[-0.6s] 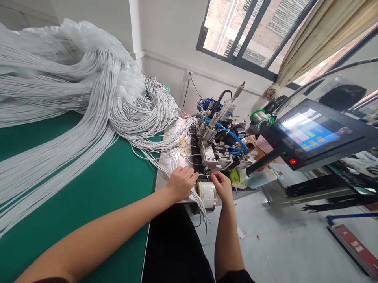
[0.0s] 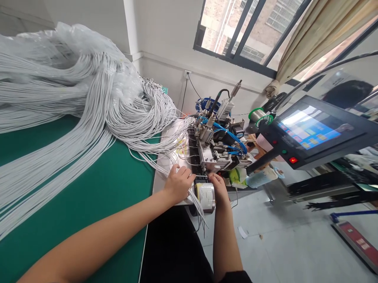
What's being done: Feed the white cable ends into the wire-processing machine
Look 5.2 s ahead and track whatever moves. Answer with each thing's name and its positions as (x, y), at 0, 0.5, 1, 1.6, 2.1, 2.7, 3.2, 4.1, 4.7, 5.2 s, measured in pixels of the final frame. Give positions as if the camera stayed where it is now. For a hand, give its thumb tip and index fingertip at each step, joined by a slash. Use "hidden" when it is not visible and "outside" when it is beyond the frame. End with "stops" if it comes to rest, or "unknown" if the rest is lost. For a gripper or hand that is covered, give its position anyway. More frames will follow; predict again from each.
small bunch of white cables: (163, 171) (163, 170) (164, 173) (157, 180) (157, 186) stops
left hand: (188, 181)/(194, 176) (189, 180)/(196, 172) (191, 185)/(191, 186) (194, 186)/(202, 184) (193, 192)/(200, 187) (196, 188)/(199, 186) (195, 184)/(192, 186) (188, 184)/(199, 176) (189, 181)/(196, 176) (188, 181)/(196, 173)
right hand: (209, 176)/(211, 181) (222, 184)/(220, 190) (193, 214)/(191, 196) (204, 200)/(199, 204) (210, 200)/(208, 203) (220, 189)/(217, 188) (219, 184)/(216, 181) (210, 176)/(209, 179) (209, 174)/(212, 181) (216, 179)/(213, 183)

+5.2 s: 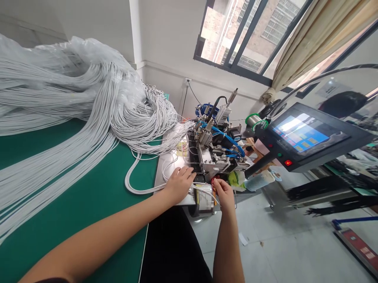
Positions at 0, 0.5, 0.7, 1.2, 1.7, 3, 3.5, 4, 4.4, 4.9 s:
left hand: (188, 182)/(196, 174) (194, 186)/(201, 181) (198, 186)/(195, 185) (196, 184)/(195, 186) (189, 185)/(197, 183) (188, 183)/(195, 176) (195, 189)/(203, 187) (197, 186)/(194, 187) (190, 184)/(193, 186) (190, 185)/(198, 179)
right hand: (215, 180)/(212, 184) (211, 187)/(210, 189) (213, 185)/(212, 187) (214, 182)/(213, 186) (215, 176)/(214, 181) (217, 183)/(214, 190) (219, 186)/(218, 191) (215, 179)/(211, 178) (214, 180)/(210, 179) (209, 178)/(209, 181)

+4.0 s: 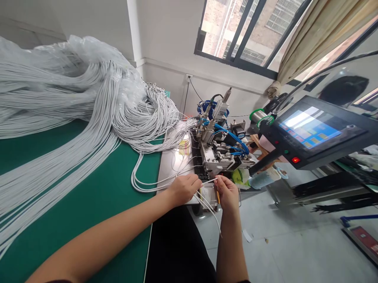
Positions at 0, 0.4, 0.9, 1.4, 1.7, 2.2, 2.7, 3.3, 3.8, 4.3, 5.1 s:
left hand: (201, 186)/(198, 186) (193, 184)/(196, 185) (193, 184)/(201, 178) (192, 184)/(200, 176) (192, 185)/(200, 177) (192, 183)/(199, 173) (196, 179)/(199, 181) (192, 181)/(196, 185) (193, 182)/(202, 178) (191, 183)/(200, 177) (195, 182)/(204, 178)
right hand: (218, 178)/(215, 177) (218, 179)/(213, 178) (213, 177)/(212, 179) (211, 176)/(213, 181) (216, 179)/(215, 184) (212, 203)/(211, 200) (220, 183)/(219, 186) (217, 179)/(213, 179) (212, 175)/(211, 178) (211, 176)/(213, 181) (210, 209)/(205, 197)

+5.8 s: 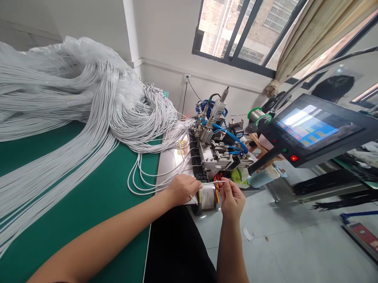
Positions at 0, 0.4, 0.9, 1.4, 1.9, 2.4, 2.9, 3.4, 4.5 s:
left hand: (202, 187)/(199, 186) (200, 185)/(199, 184) (196, 182)/(195, 183) (194, 182)/(203, 180) (194, 182)/(201, 177) (192, 182)/(200, 177) stops
right hand: (227, 182)/(222, 179) (224, 181)/(218, 178) (220, 181)/(214, 179) (213, 179)/(213, 180) (211, 177)/(210, 181) (211, 175)/(212, 181) (211, 175)/(212, 180) (210, 175)/(213, 180) (197, 201)/(192, 199)

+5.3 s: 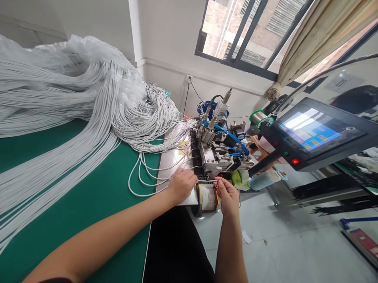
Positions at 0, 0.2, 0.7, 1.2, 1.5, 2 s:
left hand: (197, 180)/(193, 183) (193, 180)/(199, 179) (192, 180)/(200, 178) (192, 180)/(200, 178) (191, 180)/(199, 177) (190, 179)/(192, 169)
right hand: (220, 181)/(215, 178) (215, 180)/(213, 180) (211, 176)/(212, 181) (211, 178)/(213, 182) (213, 177)/(213, 184) (222, 181)/(220, 187)

